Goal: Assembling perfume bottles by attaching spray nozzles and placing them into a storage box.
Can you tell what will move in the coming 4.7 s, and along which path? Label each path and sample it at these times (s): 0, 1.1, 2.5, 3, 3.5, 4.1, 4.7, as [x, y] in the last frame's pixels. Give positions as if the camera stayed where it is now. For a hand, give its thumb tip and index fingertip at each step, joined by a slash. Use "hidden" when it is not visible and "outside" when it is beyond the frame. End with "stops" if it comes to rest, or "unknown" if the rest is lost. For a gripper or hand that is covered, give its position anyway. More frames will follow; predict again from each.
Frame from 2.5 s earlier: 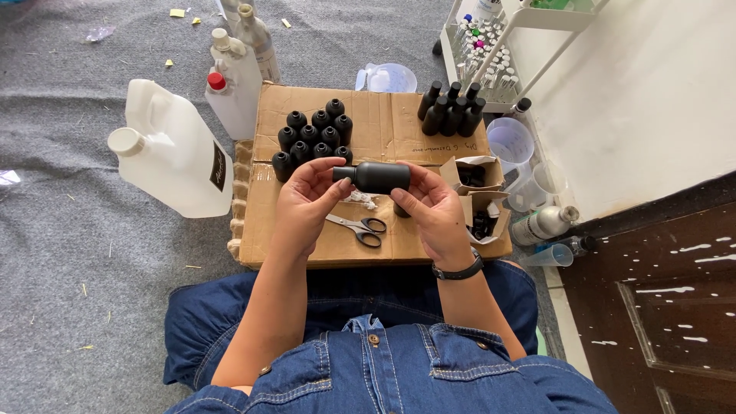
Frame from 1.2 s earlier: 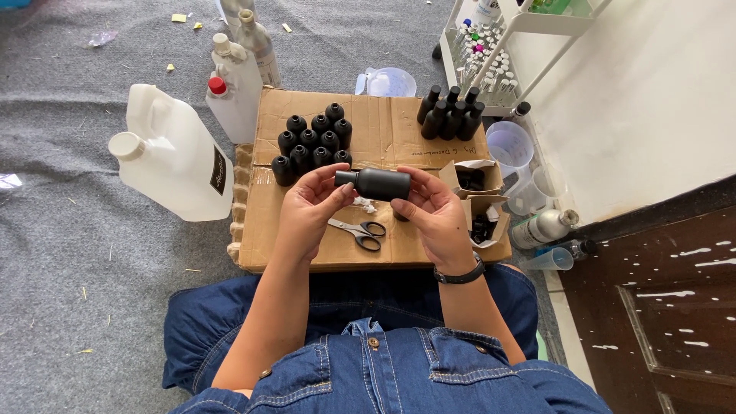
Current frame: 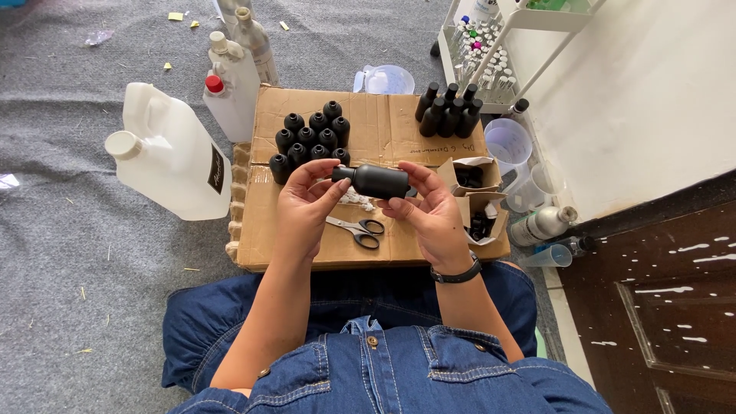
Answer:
black capped perfume bottle: [374, 181] [362, 185] [375, 187] [379, 187] [378, 189] [379, 191] [385, 190]
left hand: [349, 183]/[334, 160] [339, 171]/[329, 157] [379, 199]/[370, 171] [375, 202]/[376, 180] [384, 208]/[378, 183] [379, 204]/[378, 184] [377, 200]/[384, 185]
right hand: [392, 201]/[403, 164] [369, 216]/[380, 189] [355, 221]/[394, 155] [363, 222]/[400, 148] stops

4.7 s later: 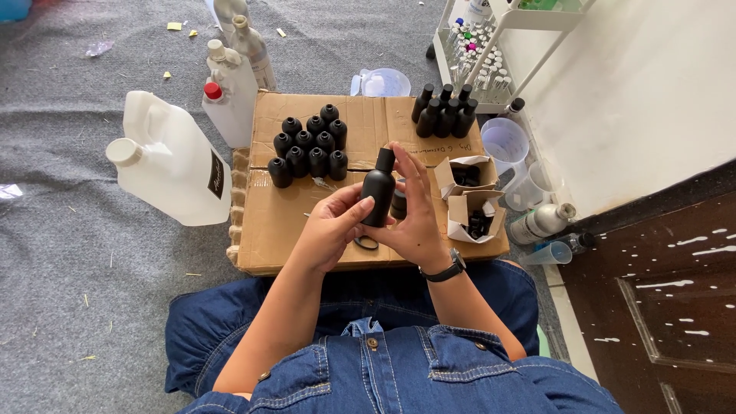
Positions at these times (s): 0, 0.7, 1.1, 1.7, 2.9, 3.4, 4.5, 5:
left hand: [371, 201]/[377, 185] [373, 203]/[380, 185] [374, 207]/[373, 187] [376, 207]/[381, 191] [380, 210]/[378, 188] [366, 199]/[372, 191] [380, 218]/[377, 192] [371, 208]/[373, 189]

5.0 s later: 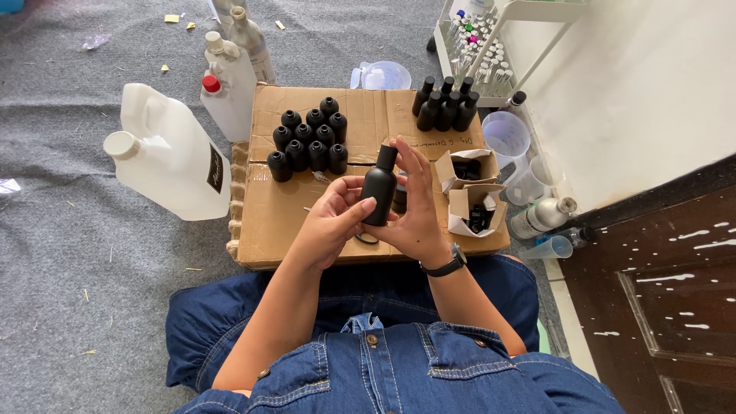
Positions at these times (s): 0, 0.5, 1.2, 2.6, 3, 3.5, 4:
right hand: [357, 219]/[397, 140] [356, 220]/[396, 139] [353, 222]/[392, 139] [353, 230]/[396, 147] [359, 229]/[394, 149] [356, 234]/[394, 148] [359, 228]/[378, 163]

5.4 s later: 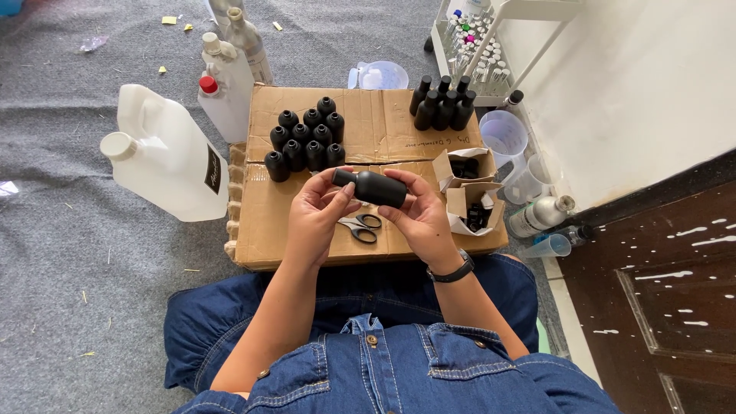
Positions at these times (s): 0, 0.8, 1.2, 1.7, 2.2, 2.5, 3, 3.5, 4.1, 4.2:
black capped perfume bottle: [374, 187] [374, 191] [375, 203] [378, 218] [364, 193] [351, 178] [351, 167] [378, 102] [385, 98] [384, 105]
left hand: [353, 188]/[348, 171] [352, 194]/[345, 171] [353, 208]/[347, 185] [359, 219]/[354, 193] [342, 189]/[337, 166] [334, 167]/[335, 154] [344, 150]/[346, 132] [313, 180]/[312, 168] [304, 200]/[306, 196] [303, 200]/[306, 197]
right hand: [379, 209]/[390, 167] [386, 205]/[393, 172] [390, 220]/[391, 184] [411, 244]/[402, 204] [383, 213]/[381, 182] [377, 193]/[375, 176] [362, 192]/[355, 170] [358, 121]/[367, 98] [377, 104]/[393, 90] [380, 108]/[396, 95]

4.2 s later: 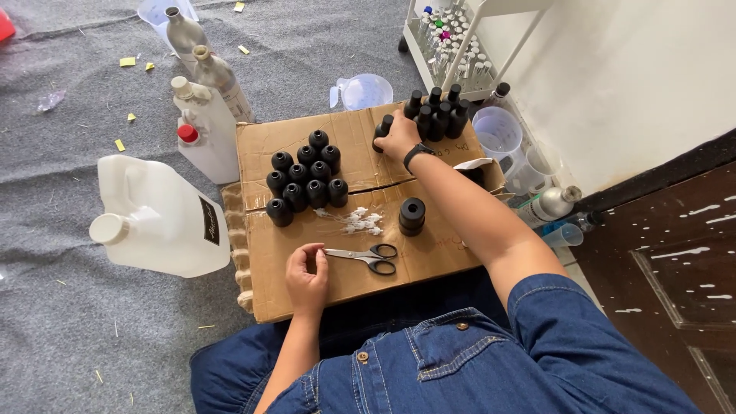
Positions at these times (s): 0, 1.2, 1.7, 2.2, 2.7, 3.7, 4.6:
black capped perfume bottle: [383, 133] [397, 109] [398, 107] [398, 116] stops
left hand: [321, 252]/[323, 248] [321, 251]/[325, 246] [322, 252]/[326, 248] [323, 258]/[326, 254] [323, 259]/[324, 255] [323, 264]/[328, 261] [328, 264]/[332, 261]
right hand: [379, 137]/[393, 121] [380, 122]/[381, 118] [377, 124]/[377, 121] [366, 200]/[358, 194] [375, 270]/[368, 258] [376, 259]/[370, 239] [357, 228]/[352, 225]

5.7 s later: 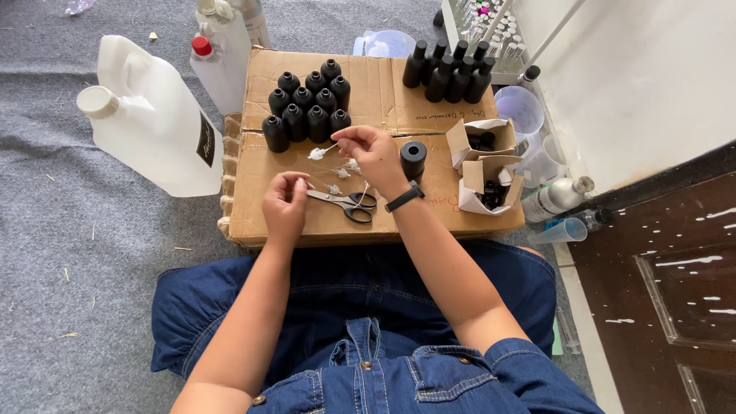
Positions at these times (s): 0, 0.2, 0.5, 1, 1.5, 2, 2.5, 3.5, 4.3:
white spray nozzle with dip tube: [321, 152] [329, 155] [358, 170] [376, 187] [375, 186] [370, 193] [322, 208] [367, 170] [393, 166]
left hand: [300, 184]/[307, 178] [301, 163]/[303, 150] [353, 174]/[354, 166] [370, 180]/[364, 177] [378, 192]/[373, 186] [372, 195]/[368, 194] [312, 204]/[315, 196] [360, 158]/[365, 151] [395, 161]/[389, 156]
right hand: [341, 142]/[336, 136] [351, 148]/[350, 138] [364, 164]/[369, 138] [383, 173]/[379, 169] [387, 180]/[382, 177] [380, 184]/[377, 180] [421, 242]/[427, 214] [429, 162]/[435, 129] [401, 152]/[399, 146]

